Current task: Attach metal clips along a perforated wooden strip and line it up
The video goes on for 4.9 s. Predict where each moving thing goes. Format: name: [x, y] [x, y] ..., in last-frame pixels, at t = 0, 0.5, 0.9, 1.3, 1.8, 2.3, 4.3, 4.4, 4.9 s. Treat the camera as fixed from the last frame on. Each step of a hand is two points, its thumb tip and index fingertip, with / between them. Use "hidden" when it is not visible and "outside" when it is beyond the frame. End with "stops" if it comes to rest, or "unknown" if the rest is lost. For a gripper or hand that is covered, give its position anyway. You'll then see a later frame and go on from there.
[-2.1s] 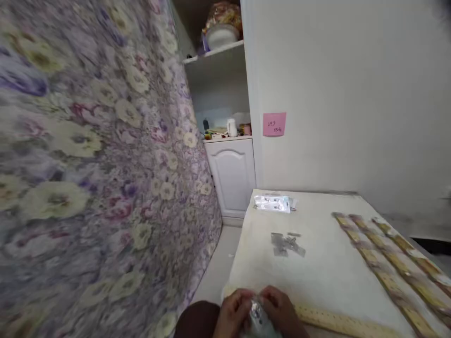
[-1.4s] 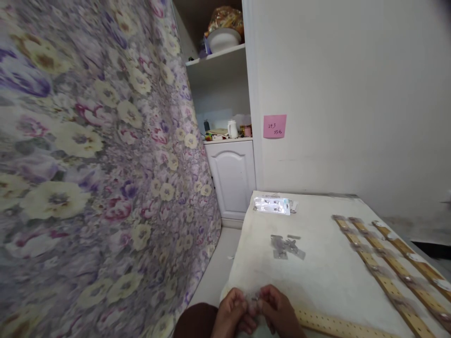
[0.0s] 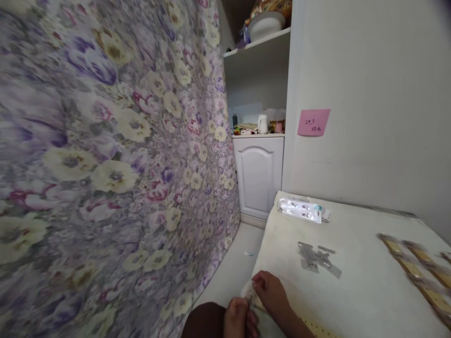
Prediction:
perforated wooden strip: [314, 330] [314, 330] [314, 330] [314, 330] outside outside stops
metal clip with clear backing: [251, 295] [250, 297] [250, 296] [250, 294] [251, 289] [253, 285] stops
metal clip with clear backing: hidden hidden hidden hidden hidden hidden [304, 292] [294, 304] [289, 316]
right hand: [259, 284]/[254, 283] [257, 288]/[253, 284] [256, 290]/[254, 284] [256, 289]/[253, 279] [301, 335]/[295, 313] [306, 330]/[295, 308] [312, 297]/[314, 301] [307, 310]/[307, 311] [306, 327]/[299, 320]

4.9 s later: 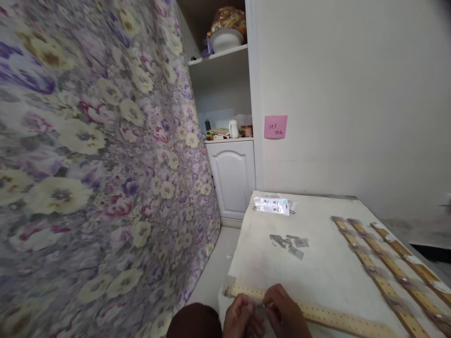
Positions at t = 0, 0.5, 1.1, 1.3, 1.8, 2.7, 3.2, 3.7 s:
metal clip with clear backing: [258, 306] [258, 304] [260, 315] [264, 322] [261, 309] [250, 301] [240, 294] [240, 293]
left hand: [253, 299]/[254, 309] [253, 301]/[252, 309] [256, 301]/[262, 310] [262, 309]/[268, 321] [257, 305]/[255, 311] [252, 303]/[252, 308] [242, 296]/[243, 310] [245, 296]/[246, 309]
right hand: [272, 312]/[266, 307] [266, 303]/[264, 295] [270, 320]/[262, 303] [267, 314]/[263, 302] [270, 306]/[268, 294] [259, 290]/[257, 292] [248, 285]/[245, 285] [248, 284]/[245, 284]

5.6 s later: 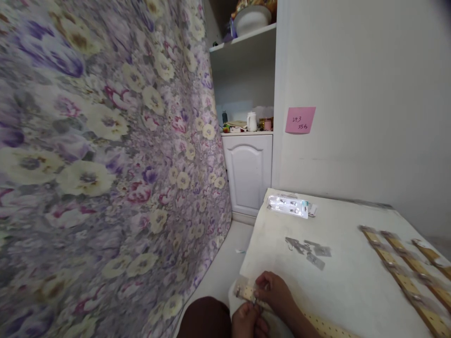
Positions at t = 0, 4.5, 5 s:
right hand: [259, 295]/[259, 287] [283, 298]/[277, 294] [283, 304]/[277, 295]

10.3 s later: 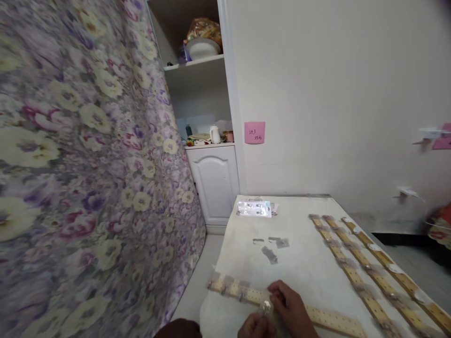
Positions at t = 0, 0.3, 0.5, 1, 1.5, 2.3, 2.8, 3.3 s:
metal clip with clear backing: [267, 304] [260, 299] stops
right hand: [274, 297]/[269, 294] [266, 288]/[261, 286] [265, 288]/[260, 287] [265, 287]/[260, 286] [266, 289]/[262, 288] [264, 294]/[263, 290] stops

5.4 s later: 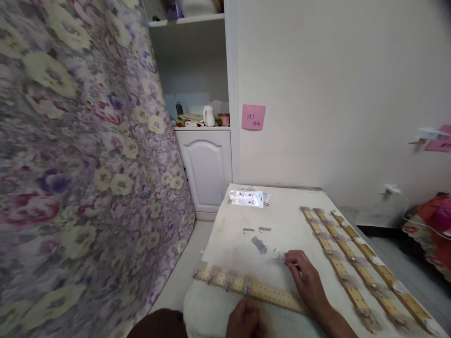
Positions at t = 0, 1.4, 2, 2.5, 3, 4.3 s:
metal clip with clear backing: [278, 254] [284, 334] outside [276, 316] [268, 299] [267, 298]
right hand: [291, 265]/[286, 265] [295, 327]/[286, 322] [284, 327]/[291, 335] [279, 305]/[281, 310] [271, 283]/[274, 290] [271, 285]/[273, 288]

